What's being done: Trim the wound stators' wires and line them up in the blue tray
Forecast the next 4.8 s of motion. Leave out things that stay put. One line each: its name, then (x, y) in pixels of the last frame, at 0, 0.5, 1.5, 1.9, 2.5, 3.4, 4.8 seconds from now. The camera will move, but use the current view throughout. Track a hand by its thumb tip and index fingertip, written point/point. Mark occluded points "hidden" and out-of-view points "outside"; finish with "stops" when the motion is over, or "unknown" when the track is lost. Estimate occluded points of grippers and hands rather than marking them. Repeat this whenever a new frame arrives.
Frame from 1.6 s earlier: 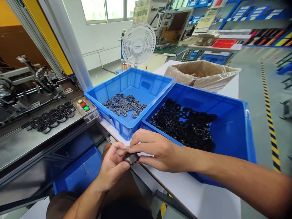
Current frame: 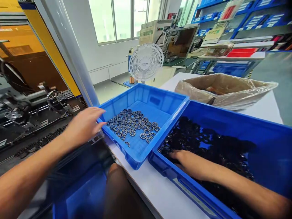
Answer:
round metal stator core: hidden (148, 134) (101, 209) outside outside outside outside
black plastic stator end cap: hidden hidden (156, 149) outside outside outside outside
left hand: (103, 126)/(103, 117) (145, 139)/(147, 136) outside/(108, 184) outside/(118, 203) outside/(137, 213) outside/(137, 212) outside/(121, 191)

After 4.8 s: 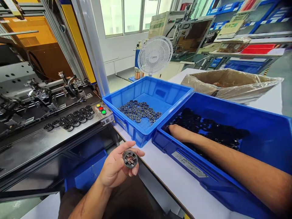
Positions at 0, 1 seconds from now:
left hand: (124, 160)/(135, 144) (121, 154)/(132, 146)
right hand: (164, 135)/(166, 136) (177, 128)/(174, 129)

